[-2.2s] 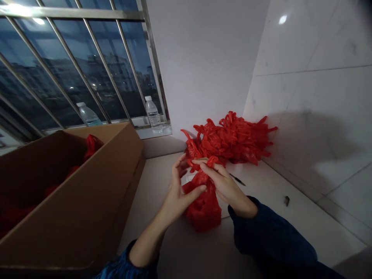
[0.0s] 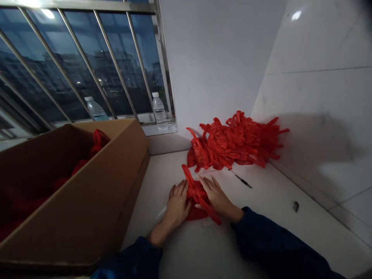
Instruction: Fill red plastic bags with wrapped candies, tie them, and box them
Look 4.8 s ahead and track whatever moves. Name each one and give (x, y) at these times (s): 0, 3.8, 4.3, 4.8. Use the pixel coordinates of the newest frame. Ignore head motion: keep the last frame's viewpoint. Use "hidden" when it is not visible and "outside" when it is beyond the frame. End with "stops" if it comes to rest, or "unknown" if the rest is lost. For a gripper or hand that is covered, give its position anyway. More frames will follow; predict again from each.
filled red plastic bag: (197, 200) (17, 197) stops

